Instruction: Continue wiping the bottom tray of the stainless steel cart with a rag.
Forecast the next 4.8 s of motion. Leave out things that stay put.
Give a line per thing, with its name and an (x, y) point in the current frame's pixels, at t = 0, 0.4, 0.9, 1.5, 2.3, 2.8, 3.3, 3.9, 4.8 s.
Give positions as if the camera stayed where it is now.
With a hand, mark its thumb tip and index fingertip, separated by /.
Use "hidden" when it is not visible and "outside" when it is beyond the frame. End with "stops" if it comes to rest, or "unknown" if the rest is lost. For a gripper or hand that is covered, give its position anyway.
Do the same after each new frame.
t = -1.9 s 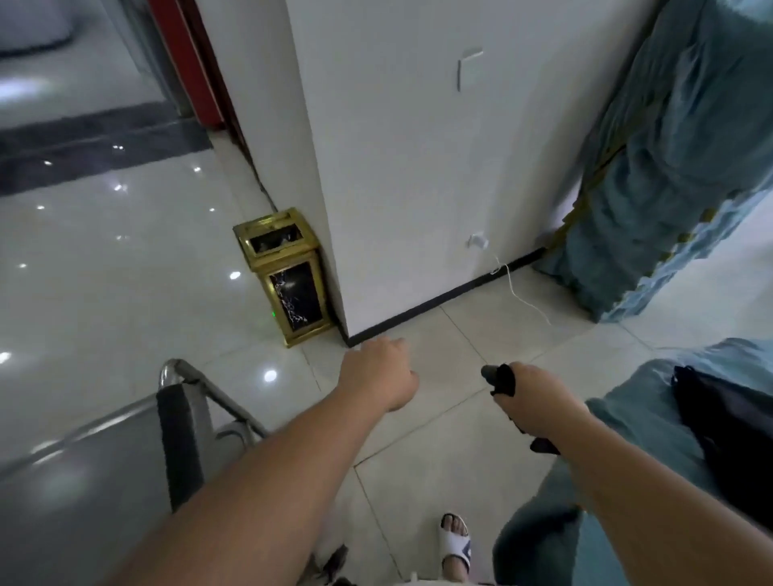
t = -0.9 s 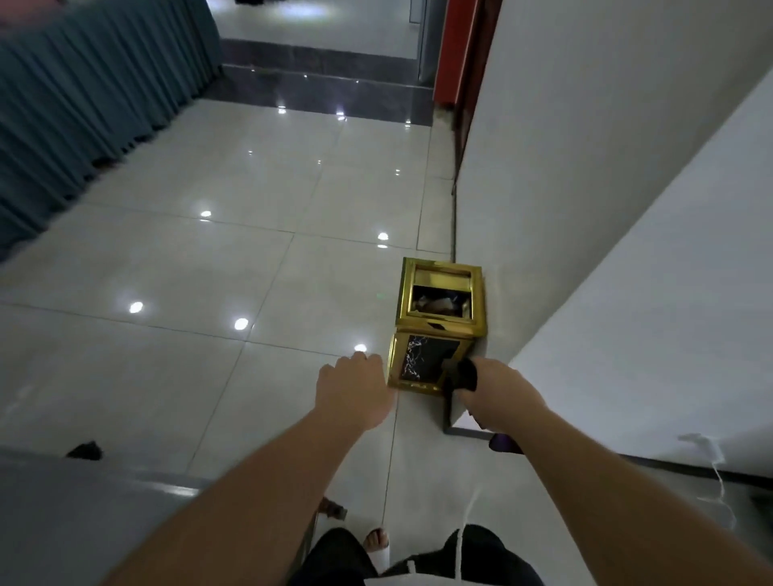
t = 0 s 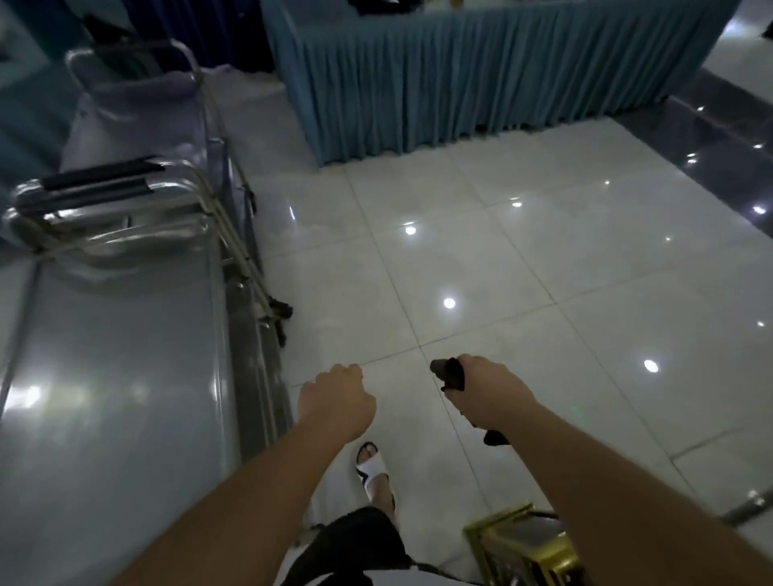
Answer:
dark rag: (461, 387) (402, 282) (312, 237) (313, 295) (320, 399) (315, 436) (281, 506) (291, 506) (262, 489)
left hand: (362, 390)/(356, 375) (317, 292)/(314, 287) (248, 295)/(243, 301) (319, 382)/(308, 398) (354, 451)/(350, 467) (340, 490)/(336, 503) (316, 521)/(306, 550) (297, 533)/(303, 532) (303, 532)/(308, 531)
right hand: (448, 387)/(458, 374) (390, 284)/(396, 278) (306, 243)/(306, 238) (315, 303)/(307, 304) (324, 405)/(315, 406) (318, 443)/(308, 444) (288, 511)/(275, 510) (300, 522)/(284, 534) (271, 502)/(254, 510)

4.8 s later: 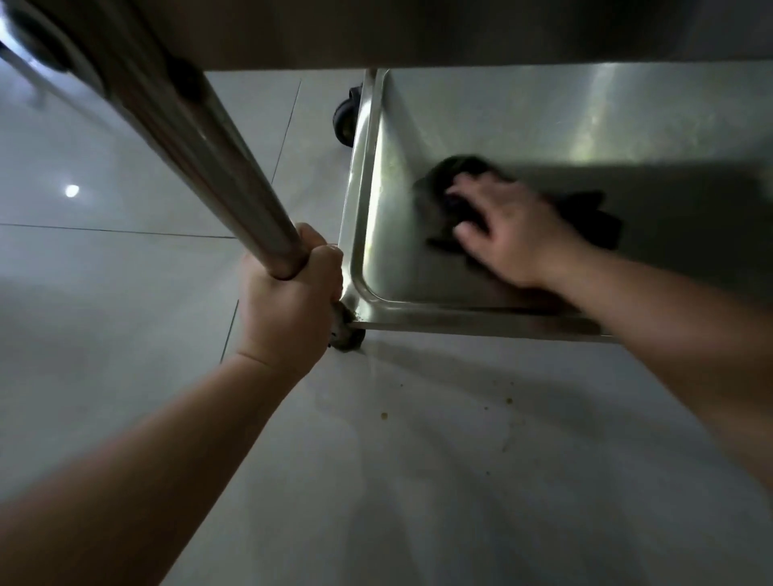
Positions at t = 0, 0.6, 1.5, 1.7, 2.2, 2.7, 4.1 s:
dark rag: (501, 214) (402, 244) (413, 273) (437, 283) (637, 290) outside outside
left hand: (332, 263)/(325, 280) (332, 269)/(325, 286) (329, 265)/(333, 279) (322, 259)/(318, 264) (386, 340)/(350, 349) (669, 330)/(631, 280) (704, 301)/(644, 249)
right hand: (461, 230)/(460, 190) (355, 266)/(337, 225) (359, 296)/(345, 249) (397, 302)/(381, 256) (586, 307)/(563, 256) outside/(740, 262) outside

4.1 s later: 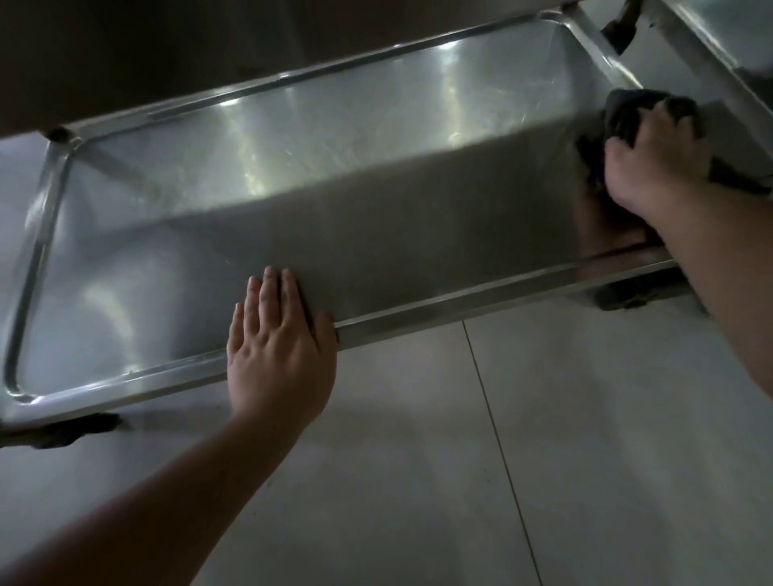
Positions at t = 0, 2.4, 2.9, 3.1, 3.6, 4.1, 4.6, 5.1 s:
dark rag: (650, 147) (496, 164) (325, 311) (452, 195) (225, 223) (271, 330) (288, 344) outside
left hand: (321, 306)/(281, 270) (133, 348)/(97, 310) (130, 350)/(96, 311) (130, 351)/(95, 310) (134, 350)/(97, 312) (133, 350)/(94, 313) (143, 372)/(115, 327) outside
right hand: (609, 141)/(633, 119) (465, 156)/(504, 140) (294, 354)/(276, 309) (415, 207)/(449, 174) (166, 257)/(180, 212) (227, 390)/(221, 328) (281, 387)/(247, 345) outside

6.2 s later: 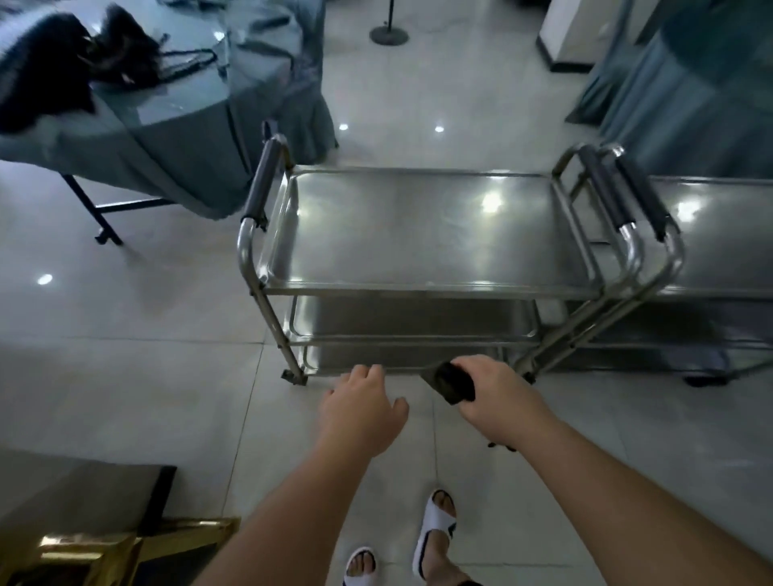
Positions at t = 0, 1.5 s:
dark rag: (459, 387) (710, 224)
left hand: (402, 393)/(381, 368) (649, 222)/(621, 211)
right hand: (460, 397)/(446, 365) (709, 233)/(706, 209)

